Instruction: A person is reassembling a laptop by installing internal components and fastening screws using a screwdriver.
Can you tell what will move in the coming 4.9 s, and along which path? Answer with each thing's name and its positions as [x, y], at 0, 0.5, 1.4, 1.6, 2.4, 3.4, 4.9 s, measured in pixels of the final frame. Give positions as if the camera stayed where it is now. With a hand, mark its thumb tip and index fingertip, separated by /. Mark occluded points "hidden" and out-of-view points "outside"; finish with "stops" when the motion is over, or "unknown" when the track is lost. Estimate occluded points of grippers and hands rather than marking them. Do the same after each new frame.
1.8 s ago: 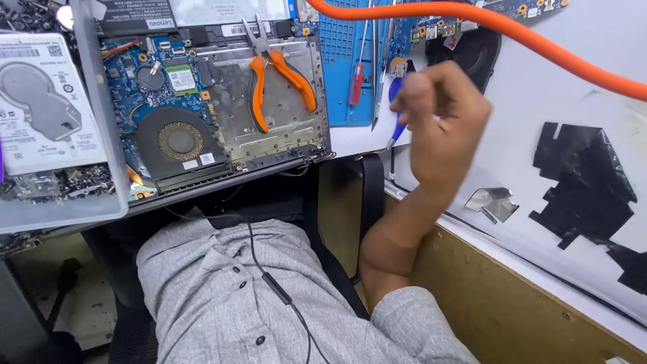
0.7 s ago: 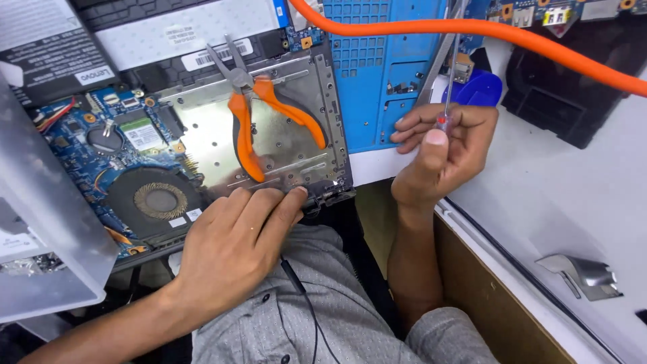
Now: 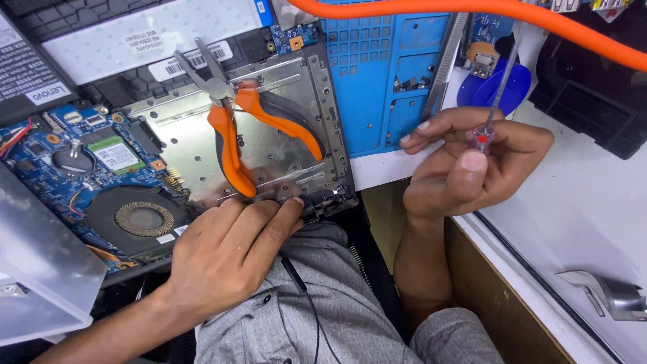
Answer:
red-handled screwdriver: [490, 117] [563, 336] [393, 354] [391, 354] outside outside outside
left hand: [298, 217]/[295, 199] [271, 214]/[280, 210] [261, 214]/[276, 209] [271, 219]/[274, 209] [268, 212]/[278, 207] [280, 218]/[274, 210] [294, 223]/[279, 216]
right hand: [480, 148]/[481, 130] outside outside outside outside outside outside

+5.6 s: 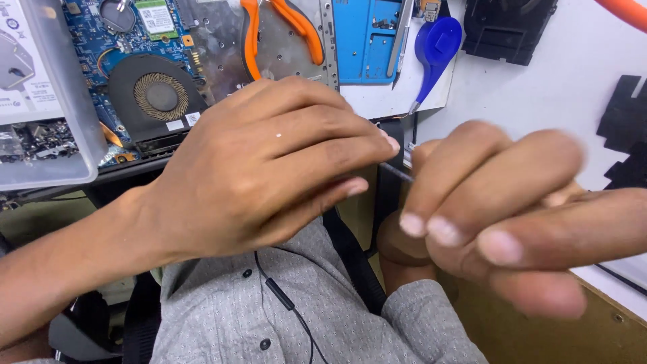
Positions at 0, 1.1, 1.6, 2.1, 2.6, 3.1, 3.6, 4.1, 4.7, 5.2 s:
red-handled screwdriver: [406, 178] [482, 226] [425, 188] [492, 222] [476, 212] [467, 199] [465, 200] [478, 205] [470, 186] [507, 201]
left hand: [361, 180]/[384, 147] [385, 155]/[381, 155] [378, 168]/[410, 172] [403, 180]/[411, 161] [396, 172]/[410, 164] [388, 162]/[402, 160] [382, 157]/[390, 155] [381, 157]/[403, 141] [309, 116]/[303, 95] [298, 53]/[295, 66]
right hand: [569, 310]/[501, 243] [476, 272]/[530, 198] [611, 338]/[478, 273] [588, 309]/[546, 160] [576, 301]/[579, 123] [573, 313]/[601, 128] [573, 315]/[573, 112] [534, 271]/[495, 135] [626, 306]/[516, 206] [579, 265]/[596, 264]

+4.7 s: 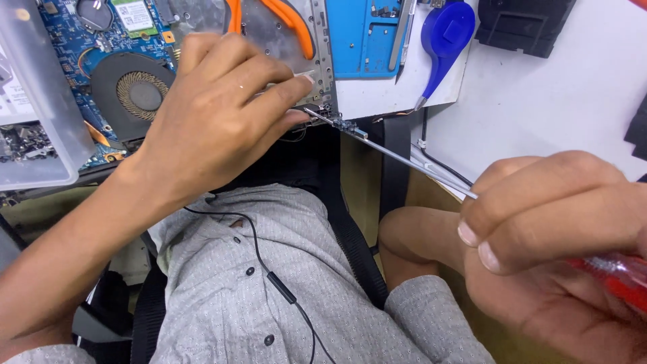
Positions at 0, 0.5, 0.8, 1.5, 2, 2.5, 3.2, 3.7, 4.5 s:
red-handled screwdriver: [467, 192] [528, 200] [533, 195] [406, 120] [370, 113] [368, 117] [364, 121] [362, 123] [363, 117]
metal laptop hinge: [318, 117] [318, 117] [318, 117] [318, 117] [316, 108] [320, 114] [316, 114] [311, 113] [306, 101]
left hand: [308, 108]/[301, 85] [299, 39]/[294, 53] [300, 23]/[297, 34] [288, 134]/[277, 103] [288, 104]/[283, 94] [293, 91]/[286, 88] [294, 86]/[289, 82] [294, 115]/[284, 89] [295, 94]/[282, 95]
right hand: outside/[518, 220] [608, 277]/[628, 276] outside [436, 81]/[418, 75] [325, 137]/[334, 103] [324, 137]/[334, 106] [321, 128]/[334, 109] [315, 130]/[334, 106] [320, 120]/[335, 110]

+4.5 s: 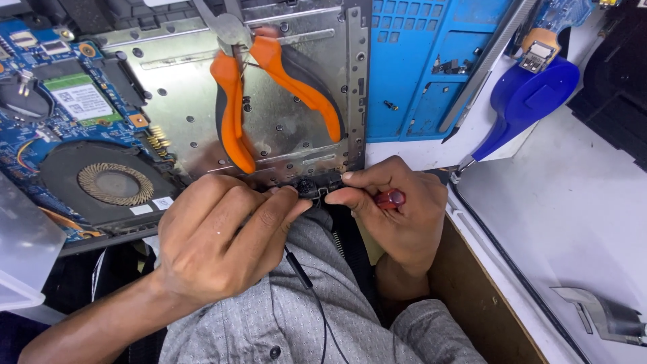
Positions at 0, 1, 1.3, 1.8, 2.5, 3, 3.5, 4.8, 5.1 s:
red-handled screwdriver: [388, 200] [383, 195] [381, 198] [381, 196] [384, 197] [382, 197] [390, 196] [421, 216] [394, 210]
metal laptop hinge: [319, 187] [322, 183] [319, 186] [315, 187] [317, 186] [314, 183] [318, 188] [331, 192] [338, 186]
left hand: [306, 202]/[290, 192] [304, 192]/[294, 182] [304, 194]/[292, 185] [302, 198]/[293, 189] [303, 206]/[298, 198] [304, 201]/[294, 190] [307, 200]/[291, 197] [296, 219]/[294, 215] [302, 206]/[309, 195]
right hand: [335, 197]/[355, 181] [328, 180]/[354, 176] [327, 183]/[357, 176] [323, 180]/[349, 183] [324, 183]/[351, 177] [321, 177]/[353, 176] [332, 181]/[354, 179] [375, 192]/[380, 185] [349, 192]/[360, 170]

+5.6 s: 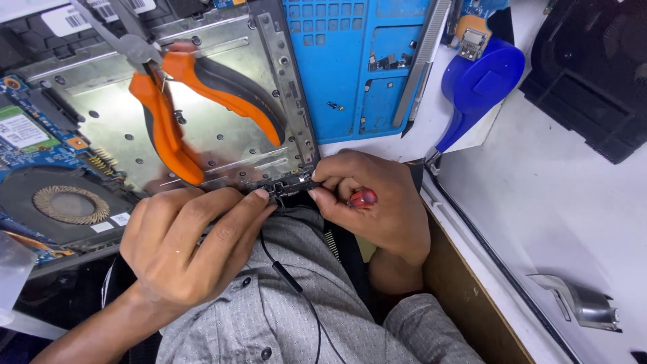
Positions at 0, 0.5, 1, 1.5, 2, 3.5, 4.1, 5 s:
left hand: [269, 203]/[259, 192] [272, 204]/[248, 198] [268, 208]/[243, 203] [269, 206]/[247, 202] [268, 208]/[243, 203] stops
right hand: [313, 191]/[319, 179] [311, 191]/[316, 181] [307, 191]/[317, 175] [307, 190]/[317, 174] [307, 192]/[316, 173] [303, 195]/[314, 184] [306, 195]/[315, 187] [300, 197]/[312, 184]

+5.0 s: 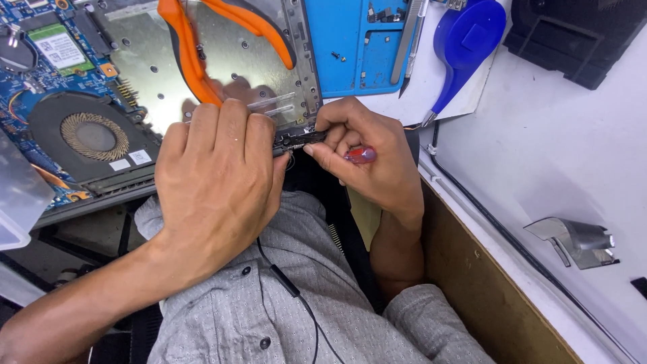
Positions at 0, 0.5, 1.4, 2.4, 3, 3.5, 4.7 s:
red-handled screwdriver: [357, 155] [355, 162] [363, 165] [354, 164] [352, 162] [348, 166] [409, 319]
metal laptop hinge: [301, 138] [299, 139] [300, 148] [303, 134] [310, 131] [309, 137] [279, 218]
left hand: [282, 151]/[252, 145] [284, 151]/[253, 149] [291, 151]/[255, 148] [292, 146]/[270, 144] [300, 137]/[301, 134] [305, 140]/[299, 151] [210, 251]/[203, 249]
right hand: [307, 148]/[319, 133] [309, 145]/[317, 138] [314, 148]/[322, 125] [310, 151]/[325, 125] [311, 146]/[316, 136] [316, 146]/[320, 144] [382, 351]/[377, 270]

